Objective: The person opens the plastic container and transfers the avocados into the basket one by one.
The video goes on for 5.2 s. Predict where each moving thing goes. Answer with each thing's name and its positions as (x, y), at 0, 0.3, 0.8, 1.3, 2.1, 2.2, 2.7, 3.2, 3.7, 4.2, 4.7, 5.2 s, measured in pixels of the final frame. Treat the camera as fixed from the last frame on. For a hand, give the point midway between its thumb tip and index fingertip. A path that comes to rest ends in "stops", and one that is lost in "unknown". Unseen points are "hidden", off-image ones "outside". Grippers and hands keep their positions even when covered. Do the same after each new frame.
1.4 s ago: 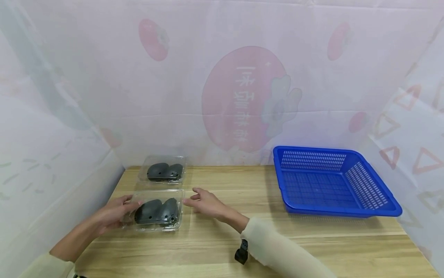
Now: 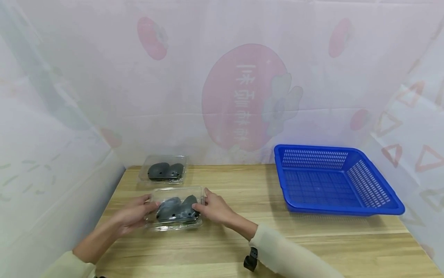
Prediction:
clear plastic clamshell container: (176, 208) (189, 205) (209, 198) (223, 195) (229, 195) stops
dark green avocado: (188, 207) (201, 203) (220, 196) (233, 194) (239, 195) stops
left hand: (151, 198) (163, 195) (183, 189) (194, 188) (205, 189) (205, 189) (202, 184) (218, 184) (232, 194) (242, 201) (248, 206) (247, 208)
right hand: (194, 195) (205, 190) (222, 183) (236, 182) (242, 183) (243, 183) (245, 185) (244, 189) (245, 199) (244, 210) (247, 213) (248, 212)

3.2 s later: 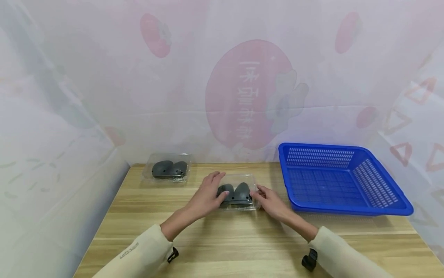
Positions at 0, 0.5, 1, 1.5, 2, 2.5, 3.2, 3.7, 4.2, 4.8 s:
left hand: (221, 182) (236, 192) (246, 200) (251, 204) stops
right hand: (248, 187) (249, 197) (247, 209) (250, 211) stops

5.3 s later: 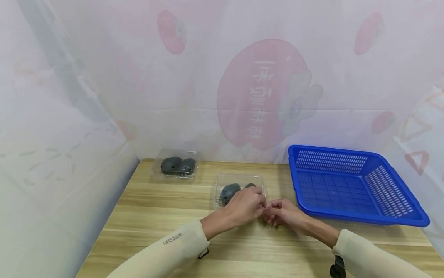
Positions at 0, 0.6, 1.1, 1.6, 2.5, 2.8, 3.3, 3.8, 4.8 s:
left hand: (258, 206) (245, 196) (229, 190) (215, 186) (206, 201) (208, 203) (210, 206) stops
right hand: (258, 214) (258, 225) (250, 218) (236, 206) (216, 201) (213, 203) stops

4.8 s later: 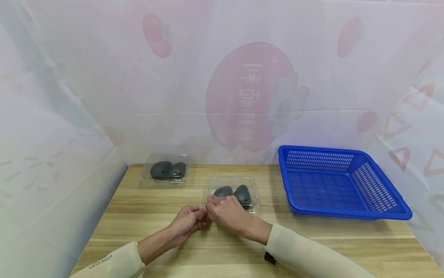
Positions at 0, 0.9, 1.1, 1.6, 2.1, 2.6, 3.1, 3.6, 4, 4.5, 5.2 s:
dark green avocado: (242, 196) (242, 196) (242, 196) (242, 196) (242, 196) (242, 196) (242, 196) (242, 196) (242, 196) (240, 202) (241, 208)
left hand: (202, 211) (202, 212) (202, 212) (201, 213) (201, 209) (203, 200) (207, 196) (209, 193) (209, 194) (209, 196) (209, 202)
right hand: (204, 209) (206, 205) (209, 205) (215, 201) (219, 193) (222, 184) (226, 176) (233, 165) (240, 160) (242, 160) (246, 167)

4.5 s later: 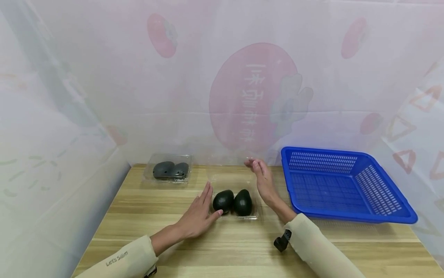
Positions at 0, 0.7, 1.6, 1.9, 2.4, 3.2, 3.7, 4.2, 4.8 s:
right hand: (245, 161) (249, 168) (248, 176) (248, 175) (243, 171) (235, 189) (235, 199) (235, 205) (233, 208)

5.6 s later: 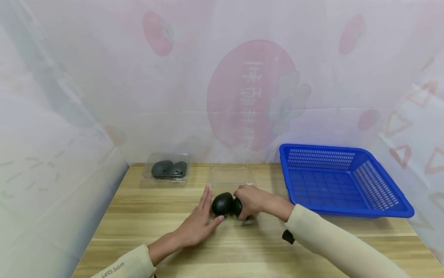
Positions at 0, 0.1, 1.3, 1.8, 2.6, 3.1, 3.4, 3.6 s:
dark green avocado: (242, 207) (242, 207) (241, 205) (243, 199) (247, 187) (256, 180) (262, 174) (266, 170)
right hand: (231, 208) (230, 208) (230, 206) (232, 200) (235, 188) (243, 181) (249, 174) (252, 171)

